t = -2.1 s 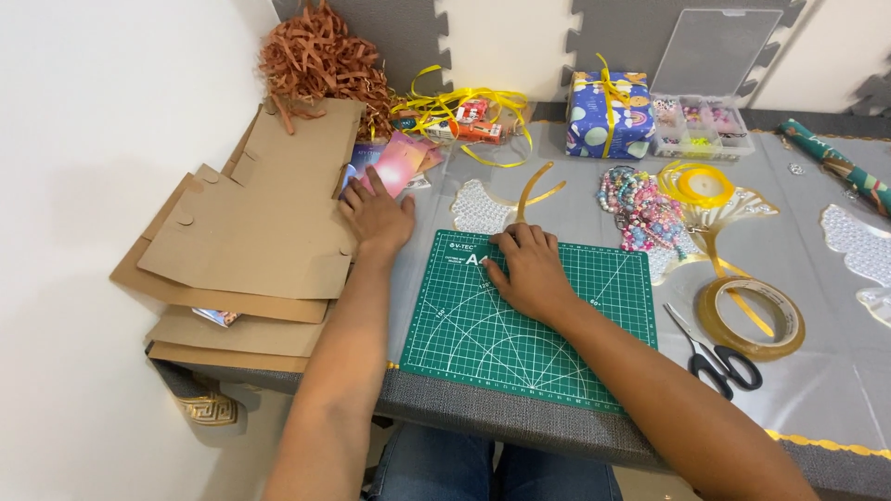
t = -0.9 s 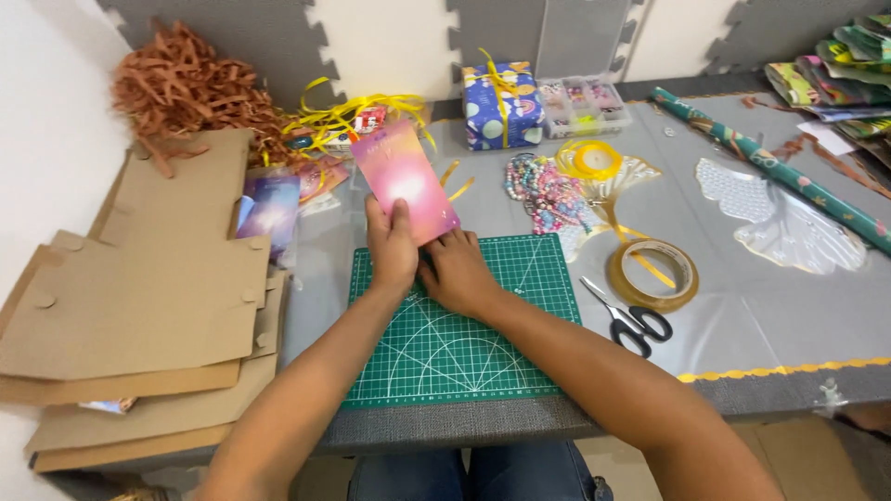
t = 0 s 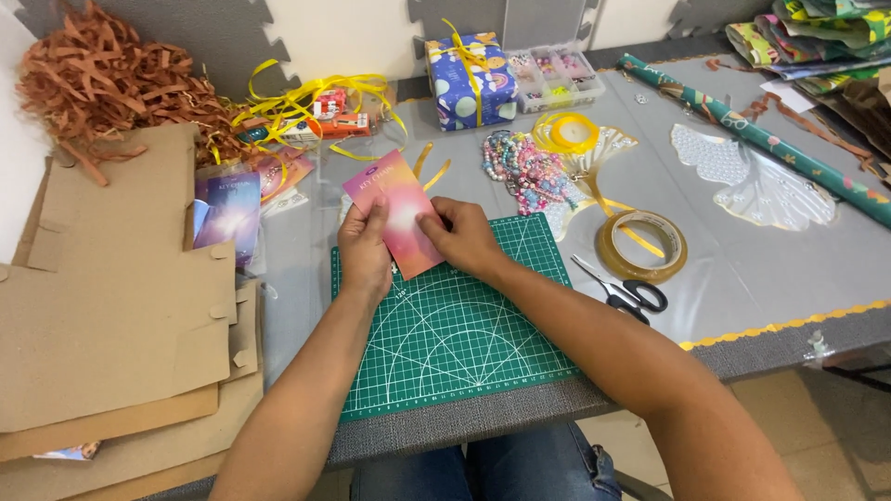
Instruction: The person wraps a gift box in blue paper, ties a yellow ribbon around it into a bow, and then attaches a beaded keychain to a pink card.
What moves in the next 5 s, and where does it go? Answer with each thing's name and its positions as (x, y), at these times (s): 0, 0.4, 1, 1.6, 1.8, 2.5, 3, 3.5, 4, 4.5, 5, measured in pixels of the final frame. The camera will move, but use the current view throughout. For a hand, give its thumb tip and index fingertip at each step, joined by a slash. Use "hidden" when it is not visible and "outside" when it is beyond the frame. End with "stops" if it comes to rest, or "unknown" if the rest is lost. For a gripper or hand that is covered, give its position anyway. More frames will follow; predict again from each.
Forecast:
pink beaded keychain: (539, 173) hidden hidden hidden hidden (525, 170) stops
left hand: (382, 199)/(385, 191) (375, 202)/(379, 194) stops
right hand: (426, 219)/(428, 230) (512, 176)/(532, 158) (547, 136)/(556, 124) (495, 174)/(515, 150) (494, 176)/(510, 165) (541, 130)/(541, 134) (527, 157)/(529, 149) (518, 183)/(503, 178) (528, 152)/(519, 139) (535, 182)/(531, 175) (529, 172)/(527, 167)

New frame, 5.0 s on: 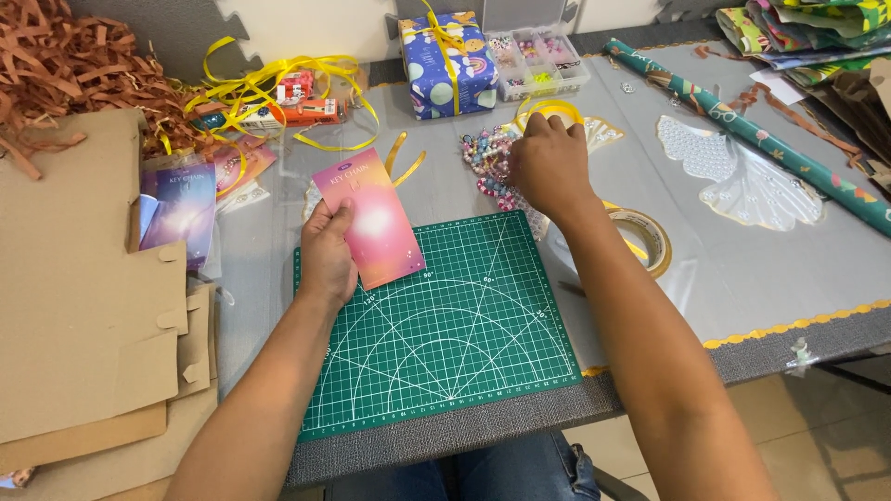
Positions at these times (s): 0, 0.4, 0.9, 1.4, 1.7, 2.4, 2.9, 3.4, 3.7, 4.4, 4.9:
pink keychain card: (369, 220) (368, 220) (372, 218) (372, 219) (378, 221) (403, 233) (393, 237) (383, 236) (387, 238) (404, 241) (405, 241)
pink beaded keychain: (514, 160) (514, 159) (543, 133) (578, 111) (485, 169) (403, 215) (398, 213) (410, 233) (439, 216) (398, 232) (405, 224)
left hand: (348, 199)/(353, 190) (348, 198)/(352, 190) (351, 198)/(357, 189) (352, 202)/(358, 188) (358, 202)/(360, 191) (389, 205)/(389, 199) (382, 213)/(375, 222) (358, 198)/(360, 200) (362, 206)/(337, 186) (376, 202)/(386, 210) (372, 202)/(383, 213)
right hand: (518, 161)/(516, 156) (524, 147)/(525, 145) (559, 104)/(552, 106) (614, 72)/(606, 77) (484, 116)/(479, 119) (394, 212)/(399, 201) (395, 219)/(396, 206) (394, 206)/(393, 205) (426, 170)/(419, 176) (391, 222)/(389, 214) (392, 227)/(386, 209)

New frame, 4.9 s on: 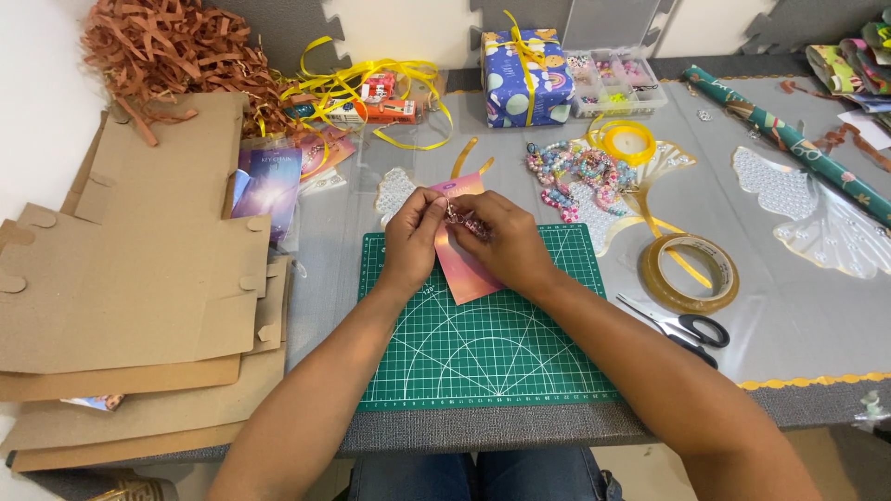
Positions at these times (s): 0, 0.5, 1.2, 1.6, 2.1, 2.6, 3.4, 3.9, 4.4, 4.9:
pink keychain card: (466, 239) (466, 242) (461, 238) (458, 231) (464, 227) (465, 227) (456, 232) (455, 233) (455, 228) (466, 209)
pink beaded keychain: (468, 223) (467, 223) (468, 220) (476, 216) (475, 215) (477, 215) (469, 218) (467, 222) (466, 249) (465, 227)
left hand: (440, 198)/(449, 210) (439, 201)/(448, 212) (431, 202)/(443, 192) (430, 209)/(418, 181) (435, 209)/(428, 183) (438, 211)/(432, 182) (434, 217)/(400, 164) (434, 211)/(402, 166) (432, 202)/(398, 169) (473, 237)/(443, 183)
right hand: (455, 224)/(453, 206) (452, 224)/(450, 206) (455, 222)/(459, 209) (461, 217)/(468, 206) (465, 216)/(471, 206) (464, 217)/(470, 206) (455, 221)/(461, 208) (450, 226)/(455, 210) (465, 207)/(469, 206) (485, 183)/(480, 177)

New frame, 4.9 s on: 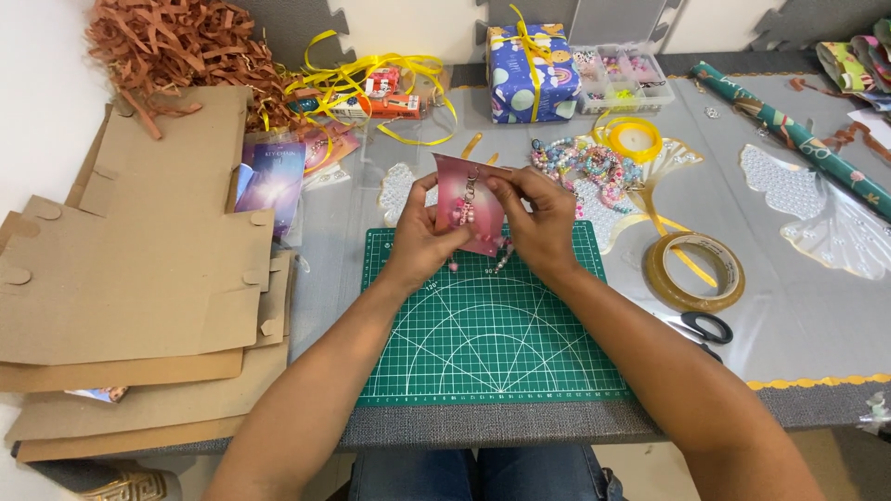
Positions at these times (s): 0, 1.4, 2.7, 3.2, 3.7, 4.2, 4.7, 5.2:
pink keychain card: (472, 205) (501, 181) (516, 176) (516, 175) (515, 178) (509, 180) (509, 181) (505, 185)
pink beaded keychain: (471, 223) (494, 206) (503, 198) (504, 197) (501, 202) (495, 205) stops
blue-purple keychain card: (271, 182) (272, 168) (422, 232) (406, 226) (294, 113) (364, 157) (307, 176) (307, 176)
clear plastic sleeve: hidden hidden (390, 281) (388, 271) (312, 172) hidden hidden hidden
left hand: (479, 233)/(448, 178) (292, 188)/(274, 168) (412, 217)/(390, 192) (370, 204)/(368, 197) (265, 130)/(241, 108) (383, 157)/(361, 137) (385, 142)/(348, 120) (358, 109)/(356, 116)
right hand: (492, 178)/(486, 172) (535, 167)/(526, 167) (545, 166)/(538, 173) (550, 166)/(542, 171) (550, 170)/(541, 179) (547, 170)/(537, 175) (541, 167)/(532, 177) (537, 169)/(528, 180)

